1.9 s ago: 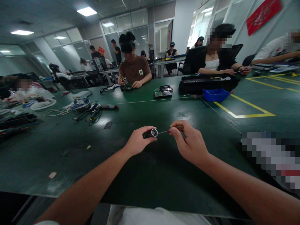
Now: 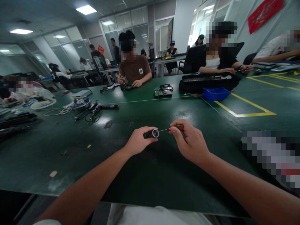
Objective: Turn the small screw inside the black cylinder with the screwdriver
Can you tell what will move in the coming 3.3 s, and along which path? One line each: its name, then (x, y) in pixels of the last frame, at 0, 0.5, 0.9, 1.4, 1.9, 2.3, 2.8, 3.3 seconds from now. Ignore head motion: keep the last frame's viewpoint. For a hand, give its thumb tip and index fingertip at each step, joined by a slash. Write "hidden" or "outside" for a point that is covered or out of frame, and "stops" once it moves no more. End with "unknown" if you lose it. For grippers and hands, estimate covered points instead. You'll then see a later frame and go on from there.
small screwdriver with red and amber handle: (172, 129) (173, 130) (171, 130) (171, 130) (174, 124) (173, 125) (173, 126) (177, 122)
black cylinder with silver rim: (152, 134) (152, 133) (152, 134) (152, 135) (151, 133) (152, 134) (151, 133) (147, 128)
left hand: (157, 140)/(158, 130) (156, 139)/(157, 129) (157, 140)/(158, 130) (156, 141)/(159, 131) (155, 138)/(158, 127) (156, 138)/(159, 128) (153, 137)/(156, 128) (149, 128)/(151, 124)
right hand: (172, 128)/(171, 126) (173, 128)/(171, 128) (171, 128)/(169, 129) (172, 125)/(170, 123) (177, 117)/(174, 120) (176, 119)/(173, 122) (175, 122)/(173, 124) (180, 119)/(178, 120)

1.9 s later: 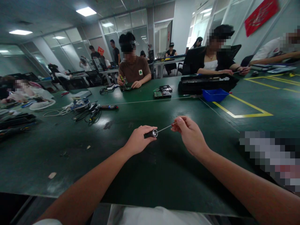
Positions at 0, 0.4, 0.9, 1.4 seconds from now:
black cylinder with silver rim: (151, 134) (152, 134) (151, 133) (147, 129)
left hand: (155, 138)/(158, 128) (156, 139)/(159, 129) (153, 137)/(156, 128) (149, 128)/(151, 124)

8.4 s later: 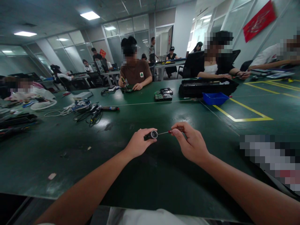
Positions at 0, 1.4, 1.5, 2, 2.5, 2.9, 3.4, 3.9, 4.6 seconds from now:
right hand: (174, 130)/(172, 129) (173, 131)/(170, 130) (173, 131)/(171, 131) (171, 133)/(169, 131) (171, 132)/(169, 131) (171, 132)/(169, 132) (172, 132)/(168, 131) (179, 121)/(175, 124) (172, 130)/(170, 129)

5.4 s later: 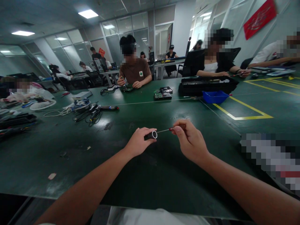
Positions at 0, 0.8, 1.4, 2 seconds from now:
small screwdriver with red and amber handle: (172, 129) (174, 128) (175, 125) (178, 124)
small black insert: hidden hidden (173, 152) (183, 152)
left hand: (155, 140)/(157, 130) (154, 137)/(154, 128) (159, 138)/(155, 136) (187, 155)/(186, 150)
right hand: (175, 127)/(173, 126) (175, 125)/(173, 127) (178, 124)/(176, 124) (181, 122)/(179, 122)

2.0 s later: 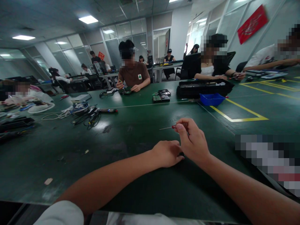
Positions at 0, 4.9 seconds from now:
left hand: (185, 158)/(184, 153) (64, 128)/(64, 120)

